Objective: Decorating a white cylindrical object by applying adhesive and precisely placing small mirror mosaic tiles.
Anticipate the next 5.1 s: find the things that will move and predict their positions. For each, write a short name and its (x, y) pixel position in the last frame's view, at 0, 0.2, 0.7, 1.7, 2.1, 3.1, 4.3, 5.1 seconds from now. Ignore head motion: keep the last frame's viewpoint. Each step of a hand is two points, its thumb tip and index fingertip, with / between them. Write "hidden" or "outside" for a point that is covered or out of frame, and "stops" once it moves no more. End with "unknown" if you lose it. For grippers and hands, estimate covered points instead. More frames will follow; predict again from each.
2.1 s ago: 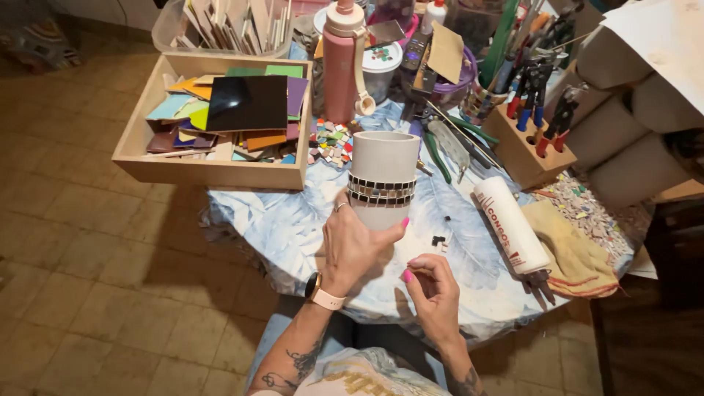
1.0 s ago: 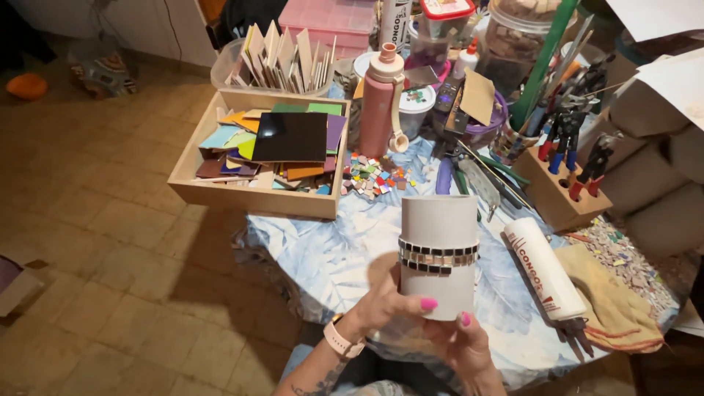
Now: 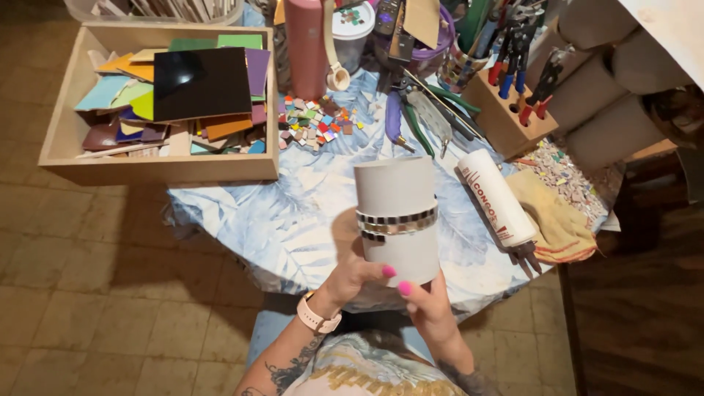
white cylinder with mosaic bands: (397, 222) (390, 228) (354, 223) (371, 227) stops
white adhesive bottle: (496, 200) (496, 200) (496, 200) (574, 238) (566, 256) (539, 267) (547, 269) (550, 267)
left hand: (397, 269)/(409, 237) (370, 275)/(399, 224) (370, 273)/(360, 219) (385, 259)/(389, 239) (386, 260)/(386, 241) (390, 262)/(386, 247) (387, 263)/(388, 241) (384, 262)/(388, 241)
right hand: (400, 283)/(400, 249) (375, 296)/(422, 265) (464, 229)/(497, 208) (512, 254)/(599, 224) (493, 262)/(592, 255) (467, 269)/(537, 233) (477, 268)/(556, 252) (483, 265)/(555, 241)

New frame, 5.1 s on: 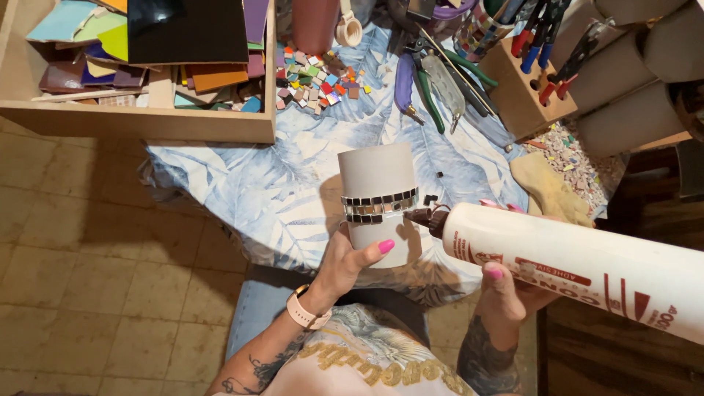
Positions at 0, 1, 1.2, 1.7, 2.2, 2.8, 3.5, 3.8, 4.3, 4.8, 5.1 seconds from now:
white adhesive bottle: (574, 265) (575, 262) (574, 260) (573, 255) (545, 196) (499, 178) (508, 188) stops
small black mosaic tile: (440, 174) (440, 174) (440, 174) (440, 174) (440, 174) (440, 174) (439, 173) (446, 173) (407, 224) (399, 222) (396, 223)
left hand: (391, 245)/(394, 222) (390, 246)/(393, 213) (388, 246)/(391, 216) (387, 246)/(390, 217) (402, 240)/(395, 213) (400, 244)/(395, 208) (403, 244)/(397, 209) stops
right hand: (499, 257)/(581, 238) (500, 257)/(569, 231) (501, 254)/(581, 237) (505, 250)/(587, 246) (572, 199)/(541, 183) (484, 203)/(526, 178) (442, 182)/(441, 174) (444, 178)/(448, 172) (411, 225)/(412, 220) (404, 224)/(408, 219) (403, 227)/(407, 219)

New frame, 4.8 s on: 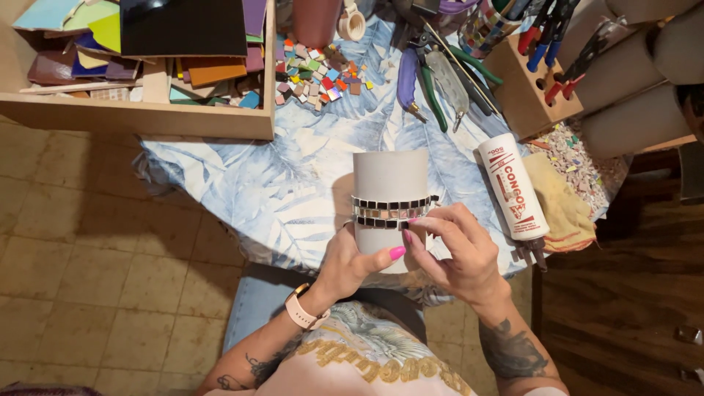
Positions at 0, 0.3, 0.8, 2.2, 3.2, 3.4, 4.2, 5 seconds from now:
right hand: (408, 227)/(413, 221) (407, 229)/(411, 222) (403, 228)/(408, 223) (404, 227)/(408, 221) (408, 229)/(405, 232) (408, 230)/(405, 233) (406, 232)/(411, 224) (473, 211)/(485, 199)

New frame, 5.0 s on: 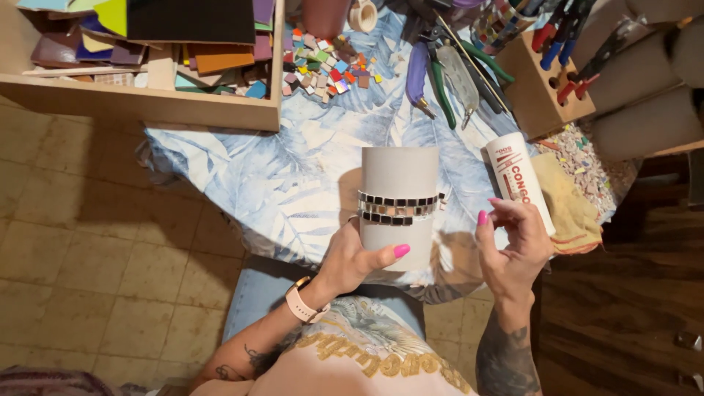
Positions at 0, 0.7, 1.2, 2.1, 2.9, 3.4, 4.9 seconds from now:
small black mosaic tile: hidden (435, 199) (435, 199) (435, 194) (438, 192) (419, 226) (411, 222)
left hand: (420, 249)/(397, 221) (432, 241)/(413, 209) (422, 244)/(409, 213) (415, 241)/(409, 215) (413, 249)/(404, 220) stops
right hand: (482, 211)/(495, 199) (443, 208)/(449, 204) (435, 206)/(442, 202) (440, 198)/(442, 191) (439, 198)/(446, 189) (424, 229)/(427, 224) (415, 224)/(418, 225)

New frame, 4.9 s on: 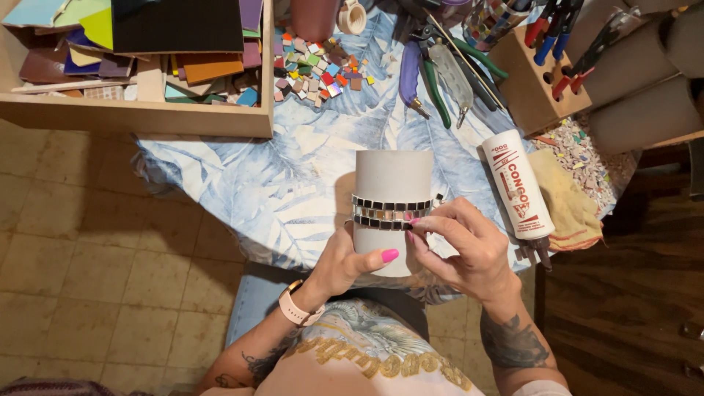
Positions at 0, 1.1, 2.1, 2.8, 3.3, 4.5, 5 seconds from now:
right hand: (411, 227)/(414, 229) (411, 228)/(414, 228) (418, 233)/(421, 233) (423, 232)/(418, 235) (423, 233)/(418, 234) (421, 231)/(417, 234) (487, 239)/(489, 235)

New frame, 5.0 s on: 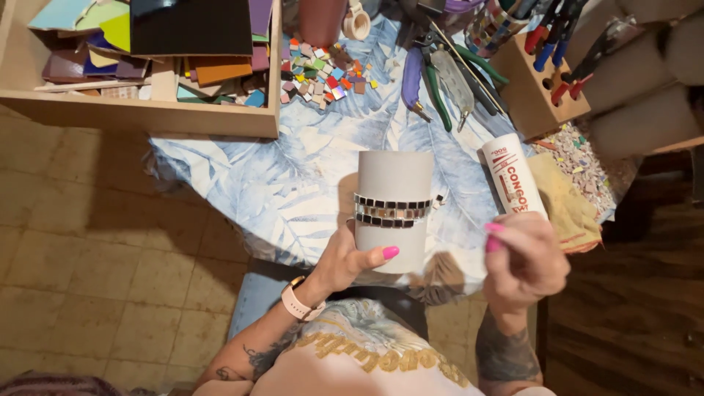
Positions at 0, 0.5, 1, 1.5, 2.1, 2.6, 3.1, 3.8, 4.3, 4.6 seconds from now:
small black mosaic tile: (398, 223) (402, 228) (379, 220) (375, 225) stops
small black mosaic tile: (408, 223) (412, 228) (389, 220) (386, 227) stops
small black mosaic tile: hidden hidden (431, 201) (431, 201) (427, 201) (427, 201) (429, 228) (404, 229) stops
left hand: (408, 248)/(401, 222) (415, 258)/(399, 224) (390, 245)/(388, 206) (374, 249)/(380, 210) (377, 247)/(391, 215) (378, 244)/(390, 215) (382, 246)/(393, 213) (382, 250)/(396, 220) stops
right hand: (486, 236)/(488, 232) (472, 247)/(475, 244) (454, 222)/(462, 214) (432, 204)/(436, 203) (429, 208)/(433, 203) (427, 206)/(430, 203) (429, 236)/(437, 226) (409, 233)/(413, 228) stops

